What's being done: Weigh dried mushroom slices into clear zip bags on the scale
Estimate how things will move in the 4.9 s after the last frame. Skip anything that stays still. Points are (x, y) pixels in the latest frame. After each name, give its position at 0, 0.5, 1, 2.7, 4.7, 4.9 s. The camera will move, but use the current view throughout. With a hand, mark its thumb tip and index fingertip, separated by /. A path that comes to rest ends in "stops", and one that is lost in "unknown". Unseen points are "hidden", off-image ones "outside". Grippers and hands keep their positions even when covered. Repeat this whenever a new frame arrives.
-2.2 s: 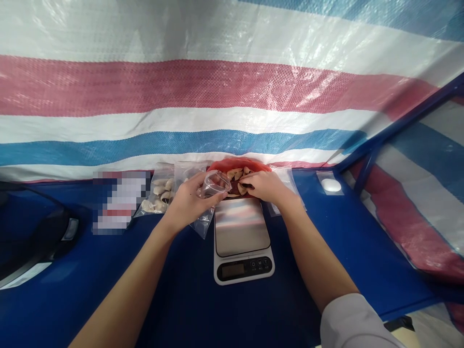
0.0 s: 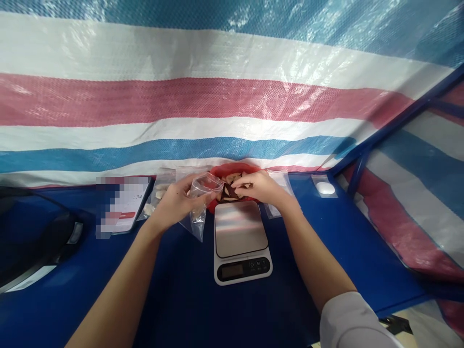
clear zip bag: (200, 205) (196, 206) (199, 207) (201, 206) (211, 213) (211, 213)
left hand: (219, 194)/(215, 176) (215, 196)/(214, 179) (219, 196)/(216, 180) (217, 198)/(213, 176) (230, 203)/(230, 184) (230, 202)/(227, 180)
right hand: (237, 190)/(231, 191) (218, 195)/(225, 189) (224, 187)/(220, 185) (226, 198)/(225, 200) unknown

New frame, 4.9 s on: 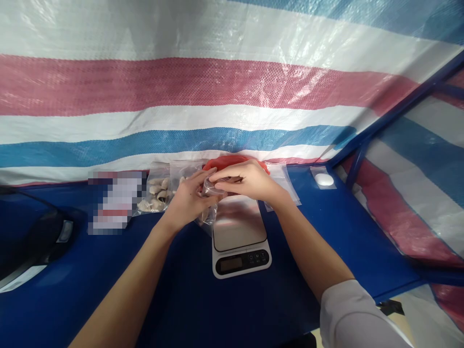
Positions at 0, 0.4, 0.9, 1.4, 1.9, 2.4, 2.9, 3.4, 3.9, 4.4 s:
clear zip bag: (207, 207) (214, 205) (235, 210) (245, 212) (239, 207) (239, 207) (239, 207) (239, 207) (245, 211) (242, 212)
left hand: (227, 195)/(223, 172) (234, 196)/(223, 163) (234, 220)/(227, 192) (232, 223)/(228, 200) (205, 230)/(205, 210) (206, 233)/(204, 211) (207, 233)/(206, 212) (213, 226)/(211, 207) (238, 227)/(233, 207) (237, 210)/(234, 195)

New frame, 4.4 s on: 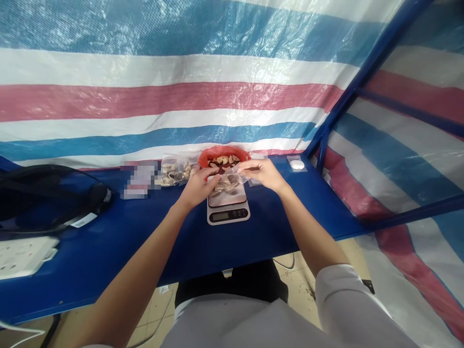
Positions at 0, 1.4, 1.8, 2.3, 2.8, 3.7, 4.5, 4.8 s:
clear zip bag: (228, 184) (227, 189) (228, 192) (227, 193) (228, 190) (229, 192) stops
left hand: (221, 175)/(221, 170) (220, 165)/(221, 170) (214, 170)/(214, 172) (213, 171)/(213, 174) (215, 167)/(215, 171) (218, 171)/(217, 174) (222, 172)/(220, 173) (222, 173)/(221, 174)
right hand: (239, 173)/(237, 169) (234, 165)/(233, 168) (235, 167)/(235, 171) (236, 168)/(237, 173) (237, 166)/(237, 170) (234, 167)/(234, 175) (232, 170)/(231, 174) (230, 171)/(229, 174)

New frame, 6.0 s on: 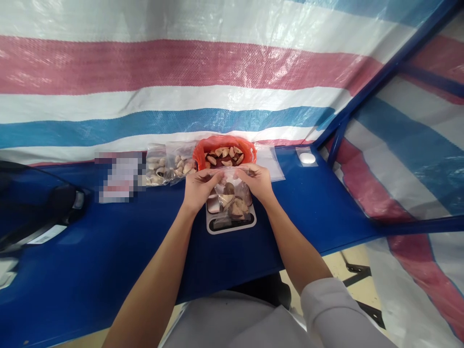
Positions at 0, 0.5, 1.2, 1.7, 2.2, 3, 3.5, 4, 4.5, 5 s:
clear zip bag: (232, 195) (233, 196) (231, 195) (229, 198) (229, 197) (178, 172) (147, 156) (149, 157) (158, 166) (156, 166)
left hand: (224, 175)/(225, 175) (223, 173)/(222, 177) (219, 171)/(219, 176) (222, 173)/(222, 176) (221, 173)/(221, 176) (157, 162)/(158, 156) (143, 160)/(144, 152) (153, 165)/(155, 158) (157, 164)/(162, 160) (171, 173)/(172, 165)
right hand: (234, 172)/(234, 174) (234, 170)/(233, 174) (236, 171)/(233, 173) (236, 173)/(234, 177) (238, 170)/(236, 176) (189, 163)/(188, 158) (150, 145)/(149, 141) unknown

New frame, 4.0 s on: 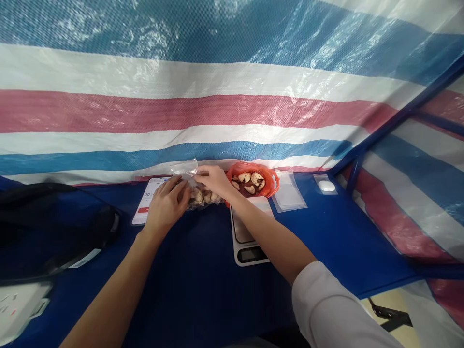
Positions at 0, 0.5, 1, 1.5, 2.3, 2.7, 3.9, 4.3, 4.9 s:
clear zip bag: (188, 183) (194, 190) stops
clear zip bag: (289, 191) (289, 191) (289, 191) (289, 191) (289, 191) (286, 188) (289, 213) (269, 217) (242, 222)
left hand: (188, 189)/(188, 181) (190, 188)/(193, 183) (206, 198)/(206, 189) (226, 223)/(226, 209) (227, 222)/(225, 208) (227, 222)/(224, 207) (245, 210)/(244, 203) unknown

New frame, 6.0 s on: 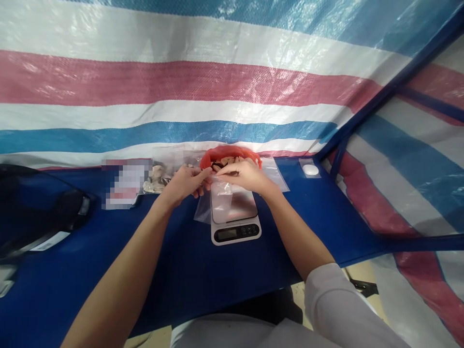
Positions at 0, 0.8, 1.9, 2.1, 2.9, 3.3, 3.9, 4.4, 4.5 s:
clear zip bag: (214, 199) (212, 194) (221, 179) (223, 179) (216, 181) (207, 178) (212, 174) stops
left hand: (217, 170)/(210, 186) (220, 173)/(213, 184) (231, 183)/(220, 159) (232, 184)/(223, 160) (231, 185)/(221, 163) (221, 172)/(213, 158) stops
right hand: (219, 177)/(216, 179) (224, 180)/(227, 186) (230, 172)/(231, 177) (234, 165)/(233, 170) (219, 175)/(218, 177) (240, 160)/(236, 159) (234, 162)/(233, 161) (237, 162)/(236, 165) (238, 162)/(235, 165)

